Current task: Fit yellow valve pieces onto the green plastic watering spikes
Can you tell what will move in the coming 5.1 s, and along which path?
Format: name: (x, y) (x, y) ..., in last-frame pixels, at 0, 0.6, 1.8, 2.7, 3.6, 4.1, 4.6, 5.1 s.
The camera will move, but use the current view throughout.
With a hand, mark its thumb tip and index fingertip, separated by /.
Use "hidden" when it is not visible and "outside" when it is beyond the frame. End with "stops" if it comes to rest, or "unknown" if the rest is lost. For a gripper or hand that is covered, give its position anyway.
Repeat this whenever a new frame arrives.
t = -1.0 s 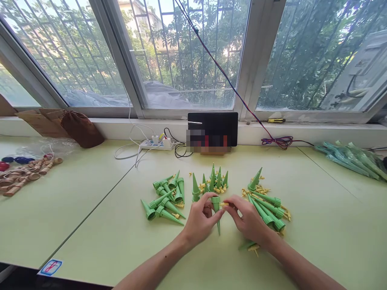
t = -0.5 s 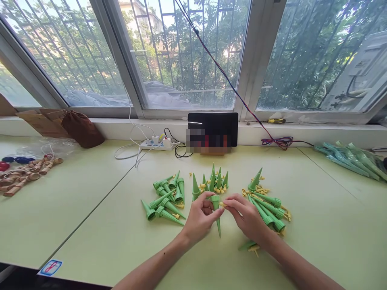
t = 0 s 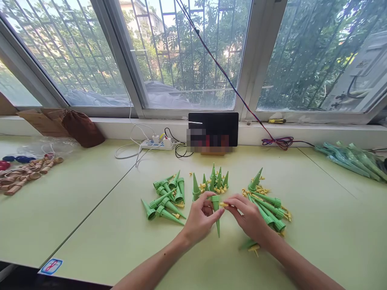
right hand: (228, 204)/(223, 206) (228, 205)/(226, 211) (229, 203)/(231, 214) (229, 204)/(233, 216) (228, 206)/(227, 212) stops

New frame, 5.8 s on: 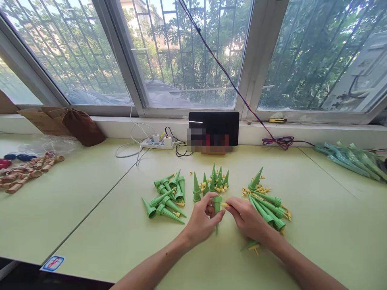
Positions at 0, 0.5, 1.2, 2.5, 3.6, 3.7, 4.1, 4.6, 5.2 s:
left hand: (224, 209)/(220, 199) (224, 210)/(220, 200) (224, 211)/(221, 200) (222, 208)/(219, 198) (215, 200)/(216, 199) stops
right hand: (227, 205)/(227, 212) (227, 205)/(232, 216) (227, 205)/(236, 216) (228, 201)/(229, 208) (226, 206)/(226, 212) (224, 209)/(223, 215) (221, 221)/(216, 224) (222, 224)/(222, 230) (224, 220)/(225, 228)

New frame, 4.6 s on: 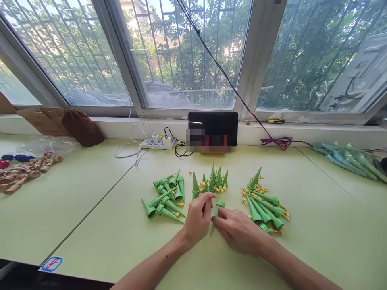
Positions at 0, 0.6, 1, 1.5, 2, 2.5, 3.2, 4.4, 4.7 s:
green plastic watering spike: (218, 211) (223, 209) (224, 189) (217, 176) (217, 181) (225, 178) stops
green plastic watering spike: (253, 210) (253, 210) (253, 210) (253, 210) (253, 210) (253, 210) (248, 202) (221, 209) (222, 209)
left hand: (210, 198)/(216, 200) (212, 200)/(217, 201) (212, 200)/(218, 202) (212, 203)/(220, 204) (215, 207)/(223, 208) (218, 209)/(226, 211) (218, 211)/(226, 213) (222, 215)/(214, 218) (223, 215)/(213, 218)
right hand: (221, 224)/(221, 230) (223, 220)/(224, 228) (228, 188)/(226, 189) (214, 165)/(215, 170) (213, 173)/(218, 181) (236, 181)/(236, 186) (248, 200)/(246, 197) (232, 195)/(232, 195) (253, 177)/(265, 167)

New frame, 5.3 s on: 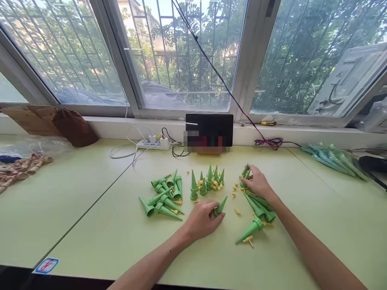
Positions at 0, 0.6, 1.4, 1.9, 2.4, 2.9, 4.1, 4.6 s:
green watering spike with yellow valve: (246, 172) (229, 174) (229, 170) (228, 170) (230, 173) stops
green watering spike with yellow valve: (252, 229) (252, 229) (252, 229) (252, 229) (252, 229) (252, 229) (230, 199) (220, 199)
right hand: (242, 178)/(244, 169) (229, 178)/(226, 171) (229, 173)/(225, 166) (227, 172)/(222, 167) (230, 176)/(228, 164) (241, 201)/(241, 205) (234, 199)/(231, 197) (257, 190)/(257, 182)

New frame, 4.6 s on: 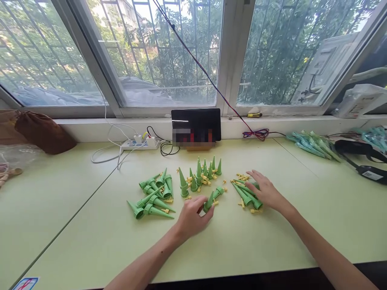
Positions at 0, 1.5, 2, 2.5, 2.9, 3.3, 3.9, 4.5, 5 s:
green plastic watering spike: (209, 203) (222, 222) (224, 225) (220, 215) (214, 209) (211, 204) (208, 199) (209, 199) (197, 187)
bunch of green watering spikes: (249, 193) (223, 192) stops
small yellow valve piece: hidden hidden (232, 173) (231, 175) (231, 176) (233, 174) (234, 169) (225, 173) (210, 188)
left hand: (210, 205)/(204, 212) (216, 220)/(219, 221) (224, 227)/(222, 227) (222, 218)/(219, 219) (217, 211)/(215, 213) (214, 206)/(208, 212) (212, 202)/(205, 209) (213, 202)/(207, 209) (205, 192)/(205, 193)
right hand: (245, 182)/(246, 174) (228, 172)/(222, 174) (235, 169)/(233, 170) (229, 166)/(227, 168) (232, 175)/(229, 176) (234, 174)/(231, 176) (235, 170)/(233, 169) (227, 177)/(224, 174) (216, 193)/(209, 190)

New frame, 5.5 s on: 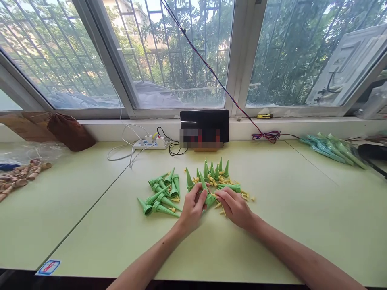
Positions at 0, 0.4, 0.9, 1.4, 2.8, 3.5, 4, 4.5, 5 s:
green plastic watering spike: (203, 184) (205, 185) (206, 188) (208, 190) (205, 188) (206, 191) (206, 193) stops
left hand: (208, 190)/(210, 187) (210, 192)/(210, 193) (211, 192)/(211, 194) (212, 195)/(212, 194) (209, 193)/(208, 192) (213, 197)/(210, 192) (215, 198)/(208, 197) (213, 196)/(207, 199) (215, 202)/(209, 199)
right hand: (220, 198)/(213, 196) (218, 198)/(213, 197) (219, 198)/(213, 199) (219, 198)/(213, 198) (219, 196)/(214, 196) (219, 198)/(215, 199) (218, 198)/(215, 200) (218, 200)/(218, 206) (220, 199)/(221, 206)

